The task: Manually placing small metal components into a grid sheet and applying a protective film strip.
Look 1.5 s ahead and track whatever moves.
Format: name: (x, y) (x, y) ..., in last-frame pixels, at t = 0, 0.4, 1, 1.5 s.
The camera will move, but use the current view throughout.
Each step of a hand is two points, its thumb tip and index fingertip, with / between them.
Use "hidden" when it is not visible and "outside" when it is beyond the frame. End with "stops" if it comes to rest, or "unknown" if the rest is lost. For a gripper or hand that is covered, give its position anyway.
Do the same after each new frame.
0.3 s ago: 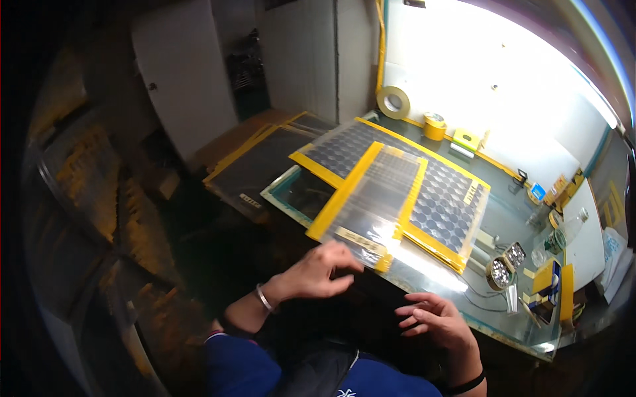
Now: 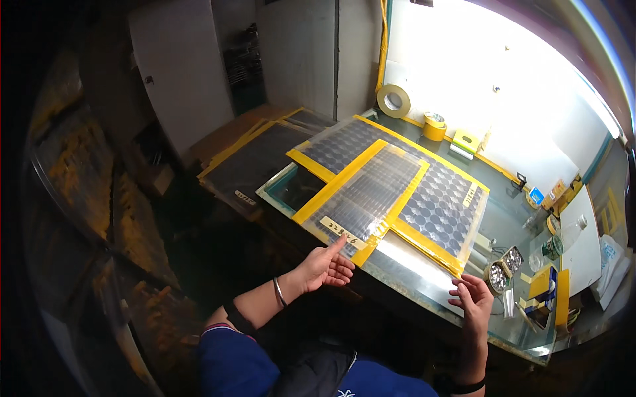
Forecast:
narrow yellow-edged film sheet: (364, 198) (335, 193) (257, 174) hidden
left hand: (345, 240)/(351, 269) (268, 209)/(278, 209) (228, 192)/(230, 194) (340, 170)/(343, 165)
right hand: (461, 285)/(461, 277) (471, 290)/(470, 284) (468, 291)/(468, 285) (473, 288)/(482, 277)

